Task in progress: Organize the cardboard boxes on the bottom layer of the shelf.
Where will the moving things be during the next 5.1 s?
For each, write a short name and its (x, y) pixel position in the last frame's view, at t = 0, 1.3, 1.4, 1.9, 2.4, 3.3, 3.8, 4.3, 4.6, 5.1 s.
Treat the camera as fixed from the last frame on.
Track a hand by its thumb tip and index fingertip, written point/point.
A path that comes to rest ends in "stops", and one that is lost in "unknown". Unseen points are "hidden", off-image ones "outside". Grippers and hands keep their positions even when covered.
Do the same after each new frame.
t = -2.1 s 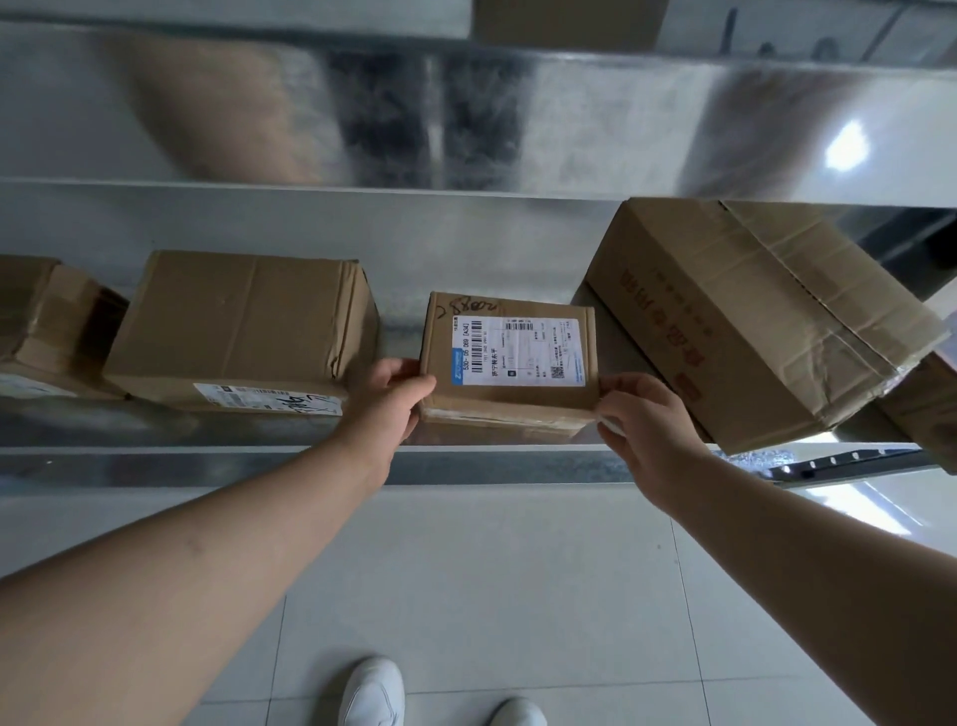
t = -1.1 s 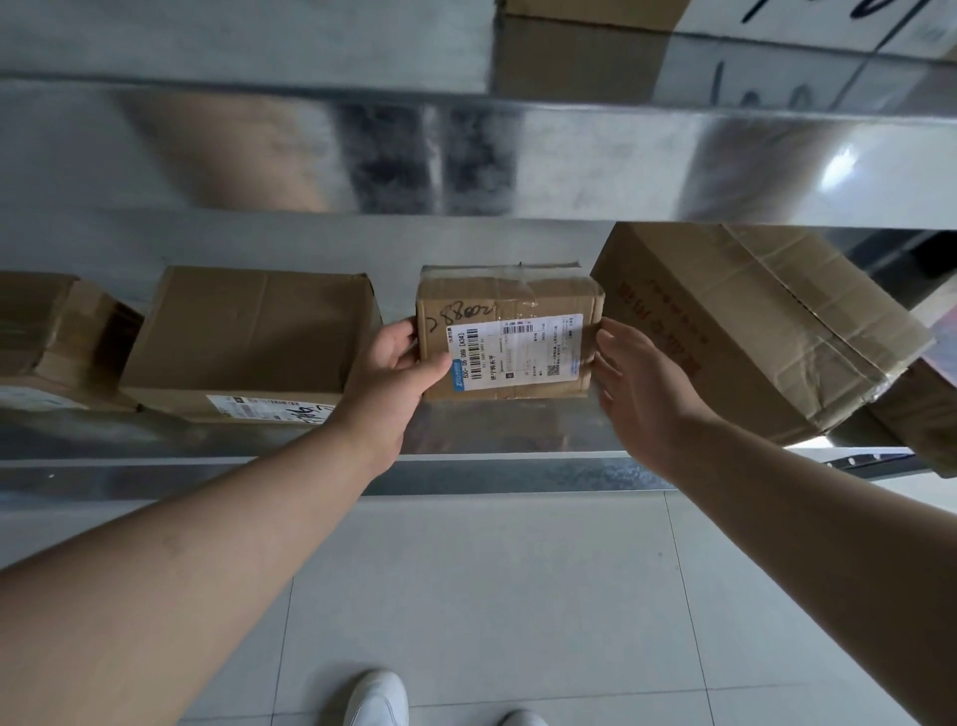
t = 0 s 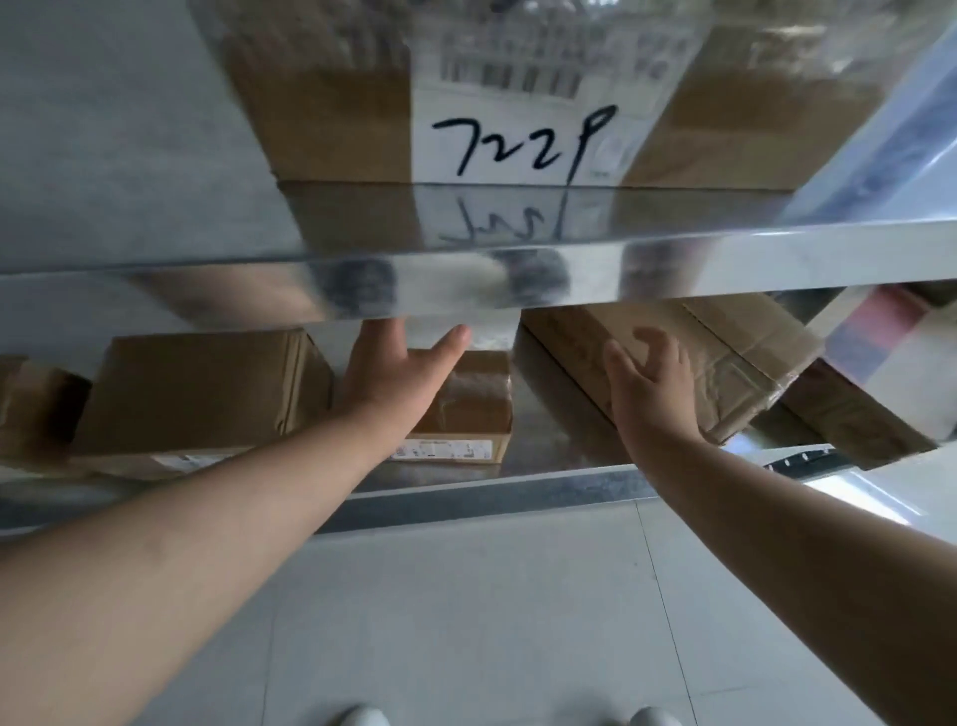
large cardboard box with red Chinese print: (680, 356) (667, 368) (675, 367) (698, 368) (724, 376) (731, 374) (738, 389) (742, 432) (716, 408) (680, 416)
left hand: (466, 323)/(433, 291) (602, 389)/(582, 342) (607, 385)/(584, 335) (633, 390)/(631, 350) (612, 385)/(646, 384) (632, 391)/(663, 390) (644, 457)/(681, 450) (633, 420)/(665, 426) (656, 429)/(657, 414) (632, 459)/(620, 420)
right hand: (613, 343)/(630, 330) (764, 371)/(748, 332) (770, 375)/(763, 326) (777, 404)/(792, 380) (824, 412)/(790, 397) (822, 426)/(802, 397) (840, 432)/(835, 431) (900, 385)/(818, 404) (823, 405)/(790, 399) (774, 457)/(753, 458)

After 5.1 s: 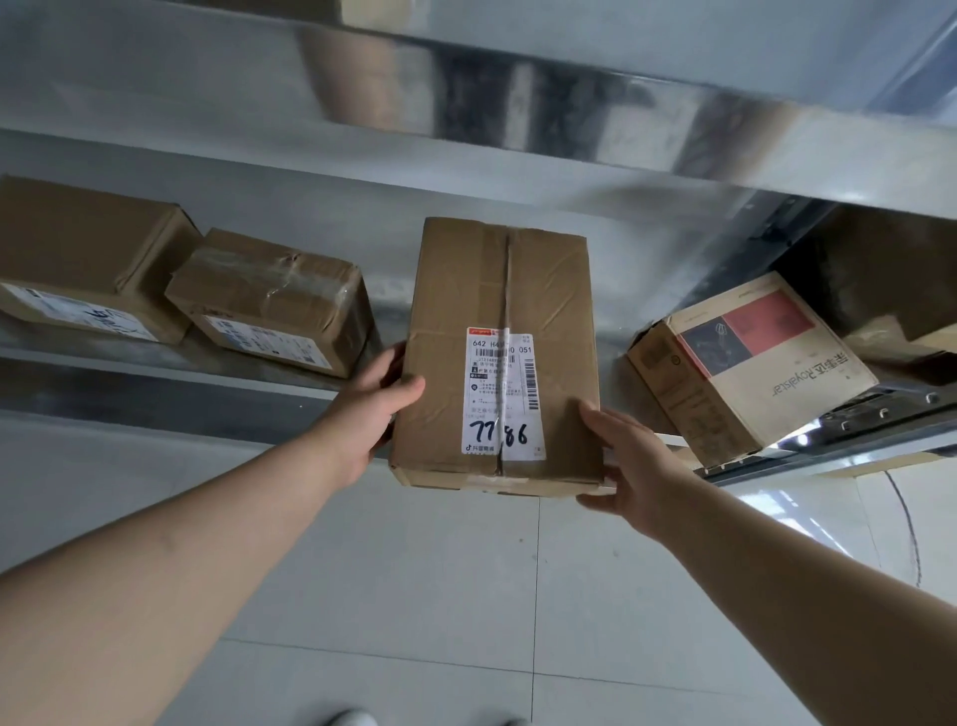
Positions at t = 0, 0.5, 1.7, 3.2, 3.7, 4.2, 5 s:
large cardboard box with red Chinese print: (501, 356) (522, 363) (503, 300) (496, 292) stops
Royalstar box with red and black panel: (755, 367) (755, 367) (755, 367) (755, 364) (737, 368) (770, 342) (811, 331)
left hand: (428, 378)/(428, 340) (463, 369)/(391, 325) (382, 344)/(361, 347) (730, 392)/(699, 401) (693, 379)/(666, 361) (713, 367)/(682, 327) (760, 315)/(701, 312)
right hand: (575, 412)/(572, 418) (625, 391)/(627, 412) (625, 350)/(666, 313) (795, 358)/(834, 339) (776, 406)/(800, 393) (811, 405)/(835, 381) (896, 349)/(918, 348)

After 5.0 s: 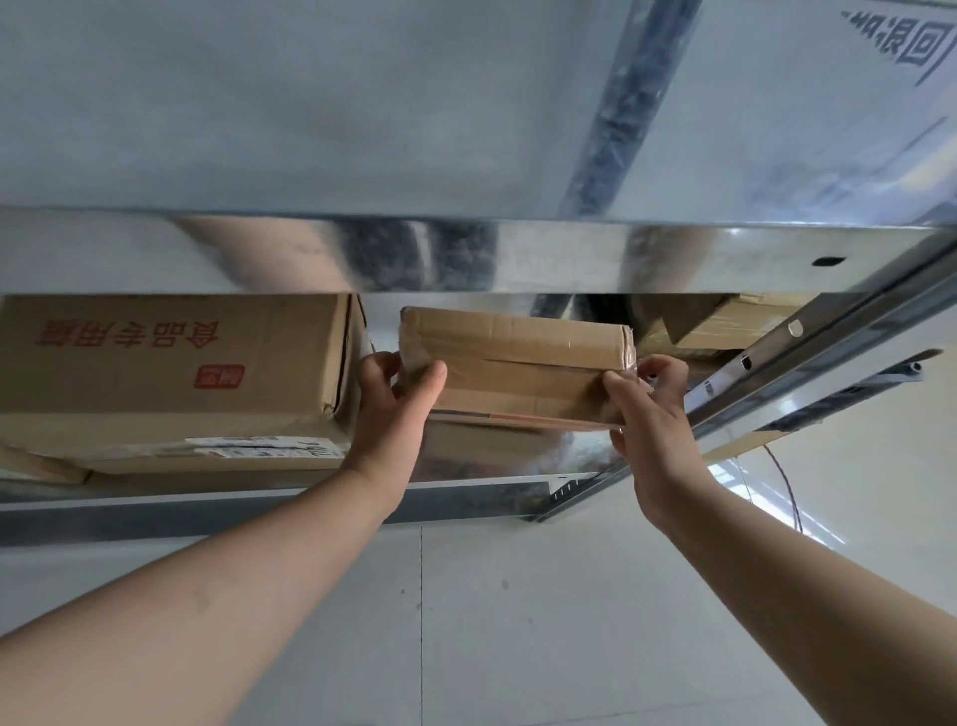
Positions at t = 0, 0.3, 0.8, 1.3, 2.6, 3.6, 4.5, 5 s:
Royalstar box with red and black panel: (516, 368) (512, 386) (499, 408) (506, 396) (524, 375) (482, 475) (520, 393) (506, 366)
left hand: (447, 363)/(417, 360) (446, 395)/(416, 366) (449, 410)/(395, 391) (427, 448)/(406, 410) (455, 373)/(407, 369) (431, 518)/(435, 457) (423, 420)/(439, 420) (419, 402)/(415, 385)
right hand: (610, 372)/(628, 368) (600, 416)/(621, 396) (563, 444)/(581, 461) (572, 459)/(590, 424) (632, 392)/(601, 384) (589, 536)/(547, 447) (608, 414)/(590, 349) (577, 361)/(563, 311)

